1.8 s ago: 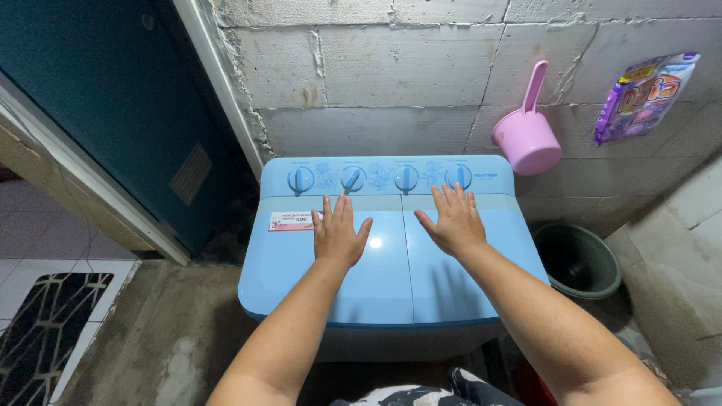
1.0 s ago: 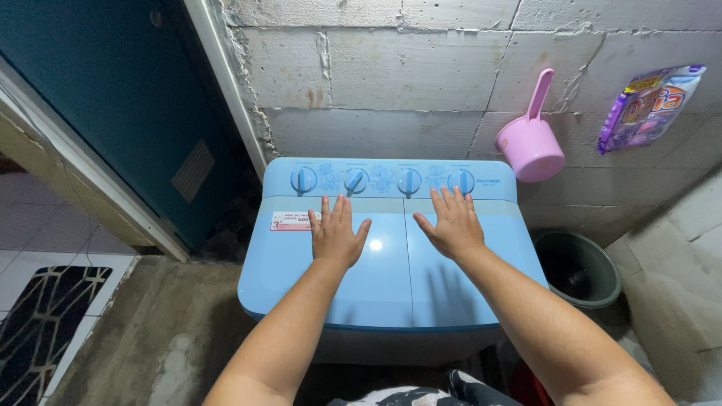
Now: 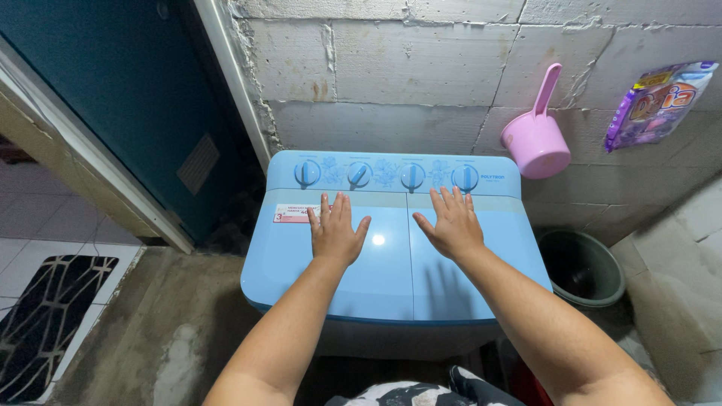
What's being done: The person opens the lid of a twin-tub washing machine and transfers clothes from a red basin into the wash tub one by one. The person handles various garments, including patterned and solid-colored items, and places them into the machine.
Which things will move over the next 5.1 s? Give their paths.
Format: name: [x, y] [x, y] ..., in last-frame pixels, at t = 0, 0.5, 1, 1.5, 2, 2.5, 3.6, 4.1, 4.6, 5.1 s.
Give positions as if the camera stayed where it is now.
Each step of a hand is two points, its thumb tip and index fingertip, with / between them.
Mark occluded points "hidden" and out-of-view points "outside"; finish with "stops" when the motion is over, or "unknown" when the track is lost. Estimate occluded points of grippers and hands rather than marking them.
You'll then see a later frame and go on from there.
light blue wash tub lid: [331, 257] [331, 257] [331, 257] [329, 254] [328, 251] [317, 193] [328, 166] stops
left hand: [368, 220]/[344, 196] [363, 278]/[336, 244] [336, 321]/[328, 268] [327, 320]/[334, 269] [320, 308]/[332, 270] [321, 189]/[321, 169] [305, 140]/[283, 101] [329, 190]/[314, 151] [344, 230]/[335, 200] [435, 297]/[435, 262]
right hand: [416, 216]/[435, 190] [387, 278]/[399, 245] [391, 323]/[379, 274] [390, 323]/[371, 276] [394, 314]/[373, 267] [401, 192]/[393, 175] [382, 148]/[396, 101] [370, 171]/[378, 128] [365, 260]/[373, 223] [444, 313]/[459, 279]

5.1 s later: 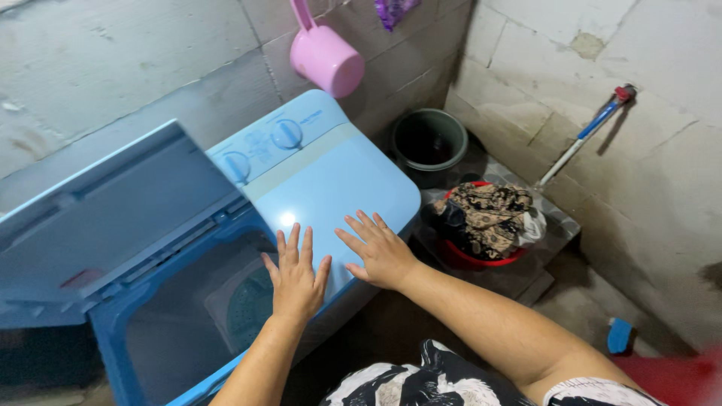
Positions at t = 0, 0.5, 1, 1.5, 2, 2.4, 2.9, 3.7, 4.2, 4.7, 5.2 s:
beige and black patterned garment: [491, 217] [491, 217] [491, 217] [488, 205] [498, 197] [519, 223] [595, 225] [465, 221] [279, 252] [239, 256] [282, 280]
left hand: [329, 260]/[308, 230] [469, 242]/[459, 218] [483, 244]/[471, 233] [482, 237]/[471, 234] [472, 195]/[466, 217] [527, 203]/[528, 196] [574, 220]/[545, 167] [460, 210]/[465, 204] [273, 260]/[255, 252] [240, 279]/[194, 262] [301, 267]/[280, 252]
right hand: [347, 267]/[337, 229] [475, 245]/[471, 214] [508, 233]/[503, 219] [511, 201]/[504, 176] [546, 187]/[537, 179] [606, 187]/[589, 184] [623, 187]/[598, 172] [500, 163]/[476, 163] [325, 231]/[313, 237] [267, 247]/[264, 236] [335, 290]/[319, 288]

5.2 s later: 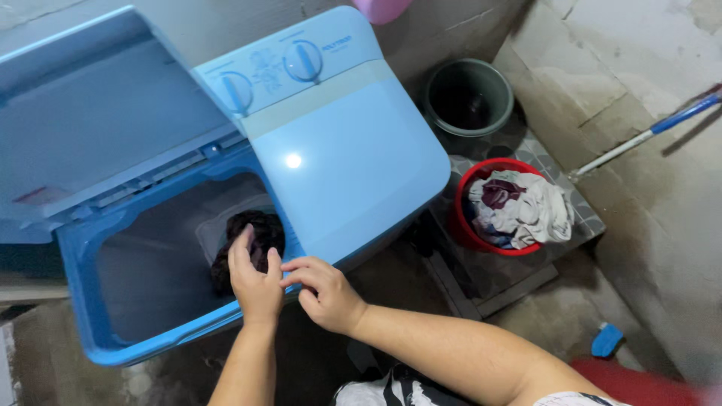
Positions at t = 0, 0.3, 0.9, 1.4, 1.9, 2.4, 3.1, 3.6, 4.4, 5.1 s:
black garment with white trim: [422, 237] [422, 237] [422, 237] [422, 237] [433, 201] [431, 212] [472, 237] [331, 234] [219, 220] [245, 235]
left hand: [273, 251]/[249, 229] [398, 271]/[401, 252] [439, 247]/[435, 231] [432, 232]/[429, 227] [425, 228]/[420, 226] [433, 216]/[435, 220] [466, 244]/[465, 233] [334, 235]/[329, 221] [204, 217]/[179, 215] [288, 211]/[281, 192]
right hand: [308, 291]/[289, 285] [425, 294]/[418, 291] [469, 247]/[461, 238] [434, 233]/[431, 223] [432, 227]/[432, 220] [465, 235]/[453, 224] [485, 235]/[474, 223] [348, 257]/[335, 227] [228, 229]/[210, 219] [305, 226]/[295, 221]

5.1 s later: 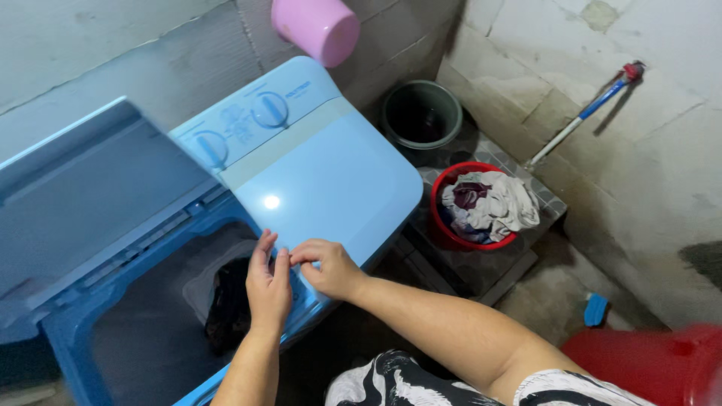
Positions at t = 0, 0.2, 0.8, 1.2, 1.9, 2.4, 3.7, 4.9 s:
off-white garment: [505, 205] [505, 205] [505, 205] [504, 191] [527, 144] [479, 134] [228, 269] [233, 278]
left hand: [284, 252]/[273, 235] [351, 228]/[345, 210] [461, 213]/[458, 205] [472, 214]/[467, 210] [527, 187]/[516, 168] [479, 135]/[497, 133] [195, 294]/[177, 289] [342, 233]/[338, 215]
right hand: [304, 263]/[293, 261] [392, 217]/[381, 214] [498, 221]/[497, 211] [501, 217]/[505, 205] [608, 146]/[608, 140] [531, 162]/[512, 160] [235, 268]/[237, 245] [376, 212]/[366, 206]

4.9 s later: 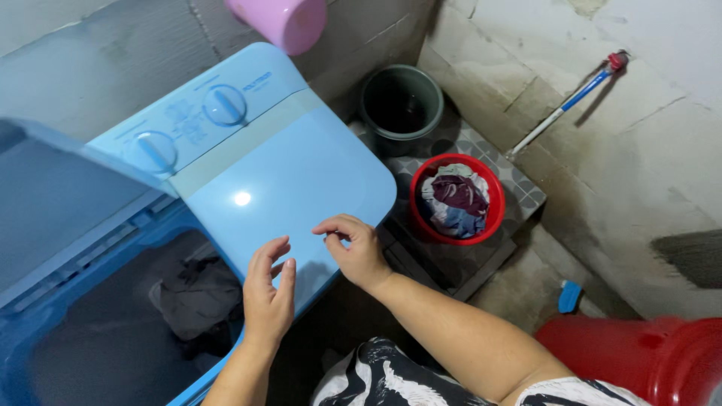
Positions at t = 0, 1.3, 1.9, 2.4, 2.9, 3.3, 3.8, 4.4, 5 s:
maroon garment: [457, 192] [460, 178] [438, 209] [431, 224] [354, 233] [273, 253] [216, 284] stops
left hand: [291, 262]/[286, 241] [443, 199]/[441, 193] [440, 175]/[426, 183] [433, 189]/[445, 196] [346, 218]/[350, 209] [223, 271]/[230, 258] [160, 318]/[157, 308] [122, 325]/[128, 314] [239, 250]/[244, 234]
right hand: [330, 235]/[317, 230] [462, 199]/[466, 184] [458, 197]/[457, 185] [456, 204]/[450, 178] [377, 251]/[359, 210] [287, 274]/[260, 262] [206, 299]/[183, 287] [189, 278]/[164, 272] [294, 250]/[277, 248]

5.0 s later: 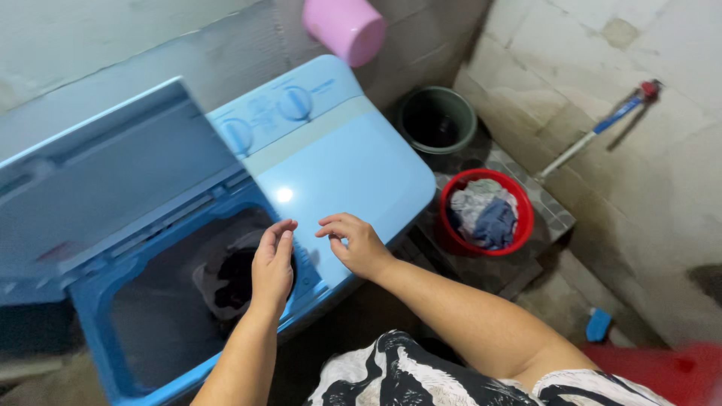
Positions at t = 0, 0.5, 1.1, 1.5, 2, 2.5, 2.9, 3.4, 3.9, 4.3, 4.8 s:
blue garment: [494, 223] [494, 223] [494, 223] [494, 223] [501, 194] [512, 193] [525, 184] [448, 201] [310, 269] [239, 271] [217, 266]
left hand: [288, 233]/[292, 221] [460, 210]/[463, 207] [483, 208]/[482, 208] [474, 204]/[473, 203] [486, 196]/[478, 199] [500, 190]/[500, 189] [524, 184]/[514, 177] [448, 207]/[416, 189] [307, 270]/[284, 256] [235, 278]/[218, 277] [209, 272]/[186, 277]
right hand: [334, 239]/[320, 234] [491, 214]/[484, 208] [514, 227]/[512, 219] [487, 214]/[502, 193] [507, 204]/[509, 198] [526, 203]/[541, 181] [536, 205]/[537, 178] [469, 233]/[461, 192] [330, 287]/[309, 259] [262, 270]/[243, 257] [233, 261]/[223, 246]

